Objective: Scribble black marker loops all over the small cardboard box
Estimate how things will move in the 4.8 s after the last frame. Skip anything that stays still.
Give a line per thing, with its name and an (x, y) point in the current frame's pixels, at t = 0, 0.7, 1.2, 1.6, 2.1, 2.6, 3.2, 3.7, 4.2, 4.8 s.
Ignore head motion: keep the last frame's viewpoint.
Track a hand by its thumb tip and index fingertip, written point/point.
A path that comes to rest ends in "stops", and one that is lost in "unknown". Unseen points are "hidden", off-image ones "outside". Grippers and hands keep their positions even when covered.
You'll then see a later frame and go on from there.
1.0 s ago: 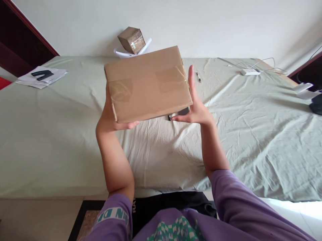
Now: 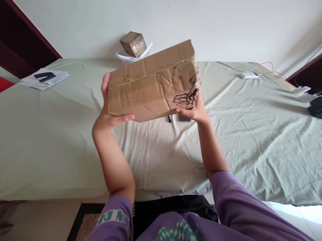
cardboard box with black scribbles: (155, 83) (171, 96) (165, 98) (163, 100) (164, 100) (159, 102) (145, 113) (145, 113) (146, 113) (149, 111)
black marker pen: (170, 118) hidden hidden hidden hidden hidden (168, 113) (174, 105) (175, 107) (185, 99)
right hand: (175, 115)/(196, 67) (183, 126)/(203, 66) (179, 132)/(197, 73) (176, 132)/(194, 75) (174, 133)/(190, 77) (168, 128)/(175, 77) (169, 115)/(171, 110) (174, 104)/(177, 100) (169, 105)/(173, 109) (174, 94)/(173, 97)

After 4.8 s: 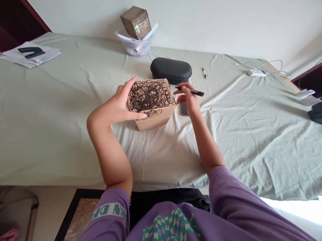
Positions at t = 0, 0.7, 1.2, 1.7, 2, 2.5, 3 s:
cardboard box with black scribbles: (151, 102) (163, 104) (155, 103) (142, 97) (140, 96) stops
black marker pen: (191, 91) (199, 105) (204, 94) (178, 106) (172, 103) (176, 112) (178, 115)
left hand: (146, 117)/(135, 77) (157, 129)/(152, 80) (148, 119)/(135, 78) (135, 107)/(114, 73) (134, 103)/(111, 74) (132, 101)/(111, 74) (133, 101)/(117, 75)
right hand: (181, 84)/(178, 88) (177, 102)/(178, 105) (199, 78)/(192, 80) (173, 101)/(170, 101) (174, 105)/(168, 98) (177, 113)/(175, 106) (175, 114)/(175, 117)

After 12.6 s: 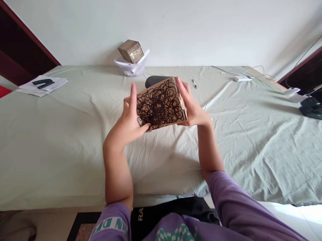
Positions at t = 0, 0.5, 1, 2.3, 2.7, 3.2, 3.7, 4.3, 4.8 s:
cardboard box with black scribbles: (160, 104) (152, 112) (145, 115) (151, 116) (155, 116) stops
black marker pen: hidden hidden (167, 115) (194, 95) (192, 106) (188, 107) (186, 107) stops
left hand: (152, 125)/(132, 83) (145, 129)/(135, 92) (139, 130)/(124, 96) (146, 134)/(136, 96) (149, 137)/(143, 98) stops
right hand: (171, 127)/(174, 78) (170, 120)/(162, 91) (166, 118)/(166, 114) (188, 83)/(186, 90) (179, 96)/(176, 99) (171, 102)/(171, 107) (168, 104)/(171, 107) stops

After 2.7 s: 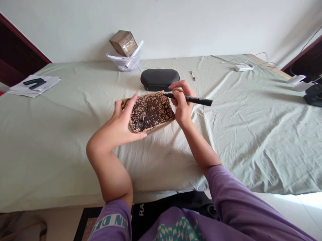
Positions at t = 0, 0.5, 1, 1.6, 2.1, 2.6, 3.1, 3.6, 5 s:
cardboard box with black scribbles: (150, 112) (149, 111) (149, 111) (149, 111) (148, 111) (149, 111) (143, 113) (133, 111) (133, 110)
black marker pen: (188, 99) (185, 101) (182, 101) (181, 100) (181, 99) (183, 97) (184, 95) (166, 111) (176, 102)
small black marker cap: hidden hidden hidden hidden hidden hidden hidden (162, 107) (153, 105)
left hand: (145, 134)/(136, 94) (145, 131)/(134, 94) (146, 133)/(135, 94) (146, 133)/(135, 94) (146, 133)/(135, 94) (146, 133)/(136, 93) (139, 126)/(120, 93) (129, 119)/(104, 90) (150, 109)/(155, 101)
right hand: (173, 89)/(170, 93) (165, 96)/(166, 101) (163, 99)/(166, 101) (163, 97)/(168, 102) (162, 98)/(168, 103) (164, 97)/(172, 102) (174, 83)/(165, 83) (165, 110)/(162, 105) (162, 91)/(145, 95)

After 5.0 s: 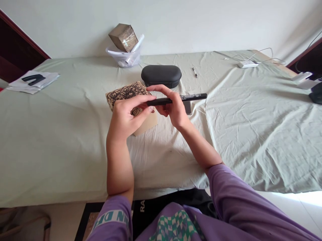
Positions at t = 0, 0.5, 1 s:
black marker pen: (179, 99) (167, 93) (168, 106)
left hand: (152, 106)/(156, 98) (128, 109)/(110, 85) (130, 119)/(106, 88)
right hand: (165, 87)/(147, 91) (164, 96)/(164, 96) (178, 105)/(183, 100)

